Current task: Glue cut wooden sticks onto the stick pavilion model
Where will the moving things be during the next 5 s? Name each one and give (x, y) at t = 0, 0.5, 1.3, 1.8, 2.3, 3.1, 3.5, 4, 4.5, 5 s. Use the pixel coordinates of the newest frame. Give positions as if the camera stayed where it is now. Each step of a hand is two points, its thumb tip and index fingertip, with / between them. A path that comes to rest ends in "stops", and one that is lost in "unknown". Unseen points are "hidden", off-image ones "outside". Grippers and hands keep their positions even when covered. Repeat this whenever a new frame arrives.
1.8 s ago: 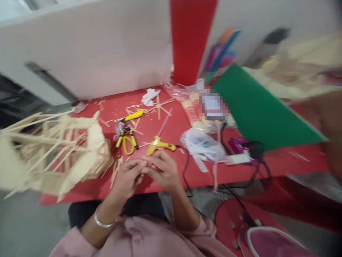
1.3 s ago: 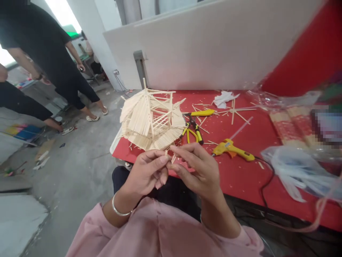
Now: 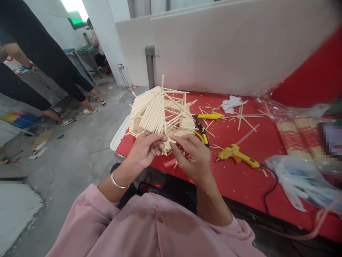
short cut wooden stick: (170, 140) (171, 140) (165, 132) (163, 133) (173, 154) (175, 162) (176, 163) (177, 165) stops
left hand: (165, 134)/(164, 138) (164, 132)/(164, 137) (160, 131)/(160, 133) (165, 134)/(162, 137) (175, 157)/(171, 157) (179, 162)/(174, 163) (179, 159)/(174, 161) (175, 153)/(173, 159) (183, 162)/(179, 166) (181, 168)/(178, 170)
right hand: (173, 145)/(168, 137) (174, 145)/(169, 137) (172, 140)/(162, 125) (170, 141)/(161, 128) (188, 156)/(183, 154) (188, 156)/(186, 154) (188, 152)/(187, 153) (190, 158)/(189, 161) (182, 169)/(179, 169) (179, 163)/(175, 163)

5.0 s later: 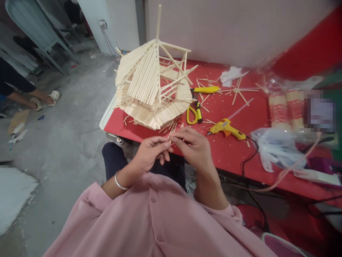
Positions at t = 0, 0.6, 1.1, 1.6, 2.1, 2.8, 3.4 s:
short cut wooden stick: (170, 141) (171, 145) (172, 143) (173, 141) (173, 139) (158, 116) (159, 102)
left hand: (174, 141)/(171, 144) (177, 147)/(171, 148) (166, 137)/(164, 139) (167, 133)/(167, 136) (176, 135)/(172, 141) (157, 116)/(151, 131) (161, 101)/(149, 114)
right hand: (172, 137)/(168, 137) (174, 140)/(172, 145) (172, 129)/(173, 131) (175, 130)/(174, 131) (174, 144)/(172, 144) (158, 122)/(157, 107) (157, 108)/(154, 92)

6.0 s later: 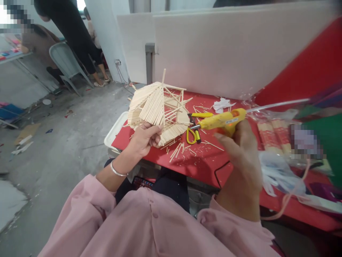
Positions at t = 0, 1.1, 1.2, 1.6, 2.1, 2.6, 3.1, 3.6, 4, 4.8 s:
yellow hot glue gun: (223, 121) (207, 143) (219, 144) (209, 161) (210, 156) stops
yellow utility knife: (201, 115) (201, 115) (201, 115) (201, 115) (201, 115) (201, 115) (201, 115) (198, 114) (202, 113) (203, 150)
short cut wooden stick: (161, 126) (181, 147) (177, 147) (177, 150) (186, 148) (179, 148) (183, 154) (182, 150) (180, 147) (178, 150)
left hand: (166, 126)/(159, 132) (187, 152)/(180, 152) (183, 151)/(177, 152) (184, 153)/(176, 154) (191, 154)/(186, 151) (181, 149)/(176, 153) (185, 154)/(182, 159) (186, 151)/(181, 156) (182, 148)/(179, 153) (183, 149)/(180, 154)
right hand: (215, 132)/(221, 123) (198, 145)/(198, 141) (215, 149)/(216, 148) (218, 167)/(213, 164) (194, 133)/(192, 131) (186, 131)/(188, 132) (184, 128)/(188, 133) (199, 118)/(199, 113) (206, 114)/(208, 112) (199, 161)/(194, 149)

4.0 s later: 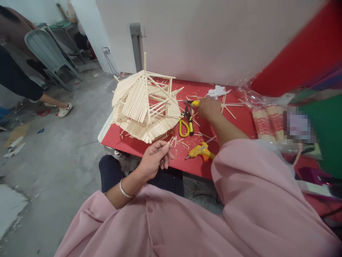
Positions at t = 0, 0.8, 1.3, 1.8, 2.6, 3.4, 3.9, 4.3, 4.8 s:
yellow utility knife: (195, 104) (185, 152) (182, 168) hidden (122, 172) (203, 118) (207, 120) (207, 120) hidden
short cut wooden stick: (170, 143) (167, 146) (165, 153) (152, 156) (149, 159) (146, 132) (149, 128) (147, 125) (148, 122)
left hand: (171, 144)/(169, 149) (172, 146)/(170, 150) (170, 152)/(167, 157) (152, 156)/(154, 163) (150, 158)/(154, 165) (147, 134)/(146, 138) (152, 128)/(146, 133) (150, 125)/(145, 129) (152, 119)/(145, 129)
right hand: (200, 104)/(202, 101) (190, 156)/(185, 144) (188, 162)/(184, 149) (182, 166)/(175, 153) (174, 166)/(166, 154) (204, 119)/(209, 112) (210, 157)/(209, 152) (210, 155)/(209, 152) (193, 139)/(207, 138)

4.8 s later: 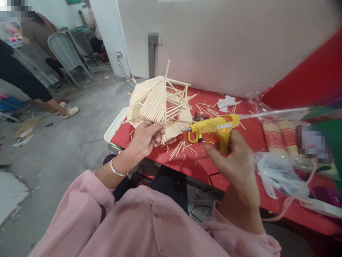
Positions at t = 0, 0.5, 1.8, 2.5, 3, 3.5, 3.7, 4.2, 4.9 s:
yellow hot glue gun: (218, 127) (207, 113) (203, 109) (202, 109) (202, 108) (199, 108) (198, 108) (198, 107) (200, 109)
right hand: (206, 144)/(220, 144) (192, 127)/(206, 123) (190, 125)/(205, 116) (196, 121)/(209, 113) (198, 123)/(209, 113) (197, 123)/(211, 110) (199, 123)/(210, 110) (200, 122)/(210, 110) (203, 123)/(211, 116)

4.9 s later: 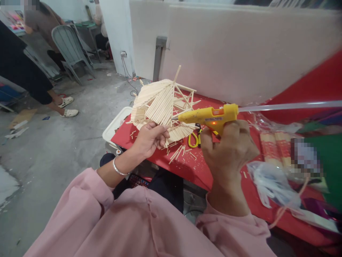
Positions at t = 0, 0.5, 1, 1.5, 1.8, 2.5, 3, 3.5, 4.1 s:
left hand: (172, 125)/(165, 132) (172, 126)/(165, 133) (171, 127)/(165, 131) (170, 125)/(168, 131) (165, 120)/(168, 133) stops

